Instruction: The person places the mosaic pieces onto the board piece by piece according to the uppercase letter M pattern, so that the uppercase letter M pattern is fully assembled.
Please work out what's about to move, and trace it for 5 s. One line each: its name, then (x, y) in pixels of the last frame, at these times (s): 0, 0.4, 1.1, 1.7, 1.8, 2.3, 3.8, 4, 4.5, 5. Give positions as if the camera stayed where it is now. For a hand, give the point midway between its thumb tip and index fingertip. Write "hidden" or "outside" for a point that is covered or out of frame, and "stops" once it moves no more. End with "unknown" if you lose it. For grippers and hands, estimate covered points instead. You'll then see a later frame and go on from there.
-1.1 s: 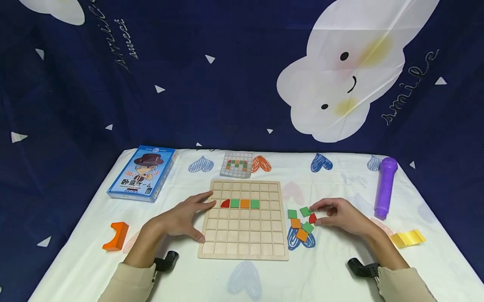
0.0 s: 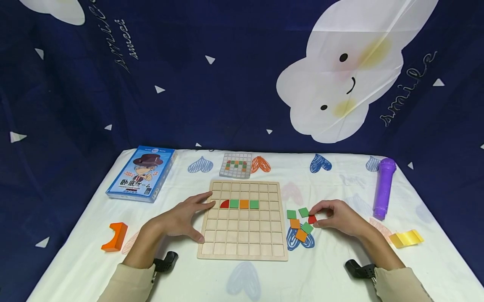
red quarter-circle mosaic tile: (312, 220) (315, 211) (302, 205) (280, 204) (277, 204) (266, 205) stops
right hand: (308, 222) (310, 214) (296, 209) (275, 208) (272, 207) (259, 208) (257, 210) (256, 210) (267, 204) (283, 207)

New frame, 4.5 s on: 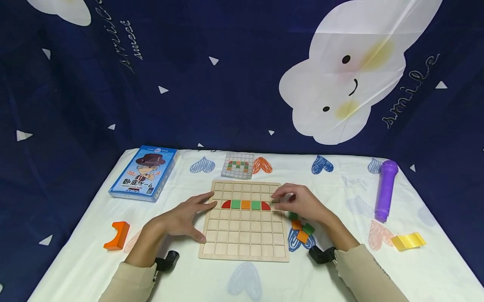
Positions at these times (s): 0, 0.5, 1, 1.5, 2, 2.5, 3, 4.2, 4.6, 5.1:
green square mosaic tile: (293, 216) (293, 216) (293, 216) (293, 216) (293, 216) (293, 216) (295, 217) (287, 210) (276, 211) (254, 212)
right hand: (269, 204) (285, 208) (291, 214) (290, 217) (289, 219) (288, 220) (288, 221) (281, 213) (269, 213) (249, 215)

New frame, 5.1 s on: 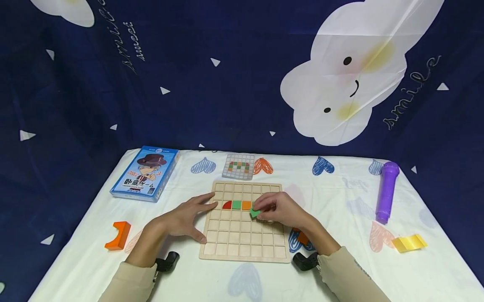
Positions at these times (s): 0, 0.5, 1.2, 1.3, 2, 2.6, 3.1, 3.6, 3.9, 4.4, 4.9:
green square mosaic tile: (255, 213) (237, 215) (228, 215) stops
right hand: (250, 216) (232, 218) (222, 218) (221, 219) (218, 220) (219, 220) (221, 218) (239, 214) (257, 213) (285, 219) (290, 229)

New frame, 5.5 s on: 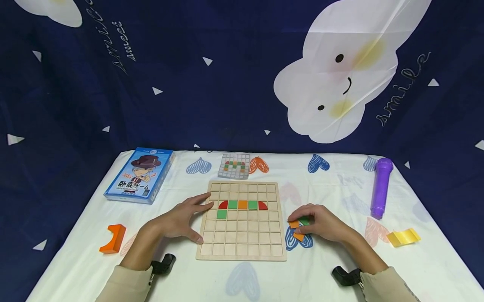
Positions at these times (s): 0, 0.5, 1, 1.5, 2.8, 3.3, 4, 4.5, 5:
orange square mosaic tile: (294, 224) (294, 225) (295, 224) (296, 222) (244, 223) (226, 224) (221, 225) stops
right hand: (286, 228) (286, 229) (286, 229) (287, 226) (239, 225) (219, 228) (214, 229) stops

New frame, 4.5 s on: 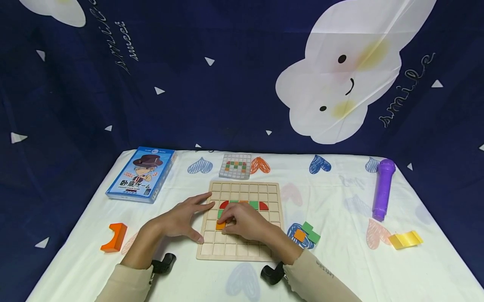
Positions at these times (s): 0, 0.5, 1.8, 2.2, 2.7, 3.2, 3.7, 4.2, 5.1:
right hand: (214, 229) (214, 230) (239, 223) (266, 216) (292, 223) (300, 228) (300, 230) (301, 232) (301, 225)

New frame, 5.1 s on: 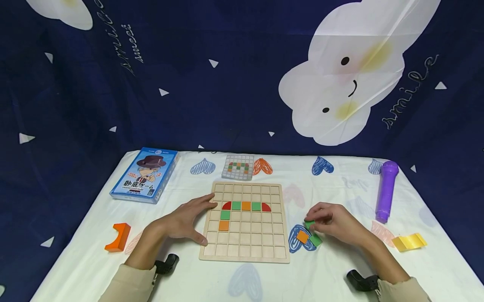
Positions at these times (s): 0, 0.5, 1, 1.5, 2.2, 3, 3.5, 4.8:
green square mosaic tile: (309, 223) (298, 222) (274, 218) (253, 215) (248, 215) stops
right hand: (303, 226) (293, 224) (270, 220) (249, 218) (242, 218) (239, 221) stops

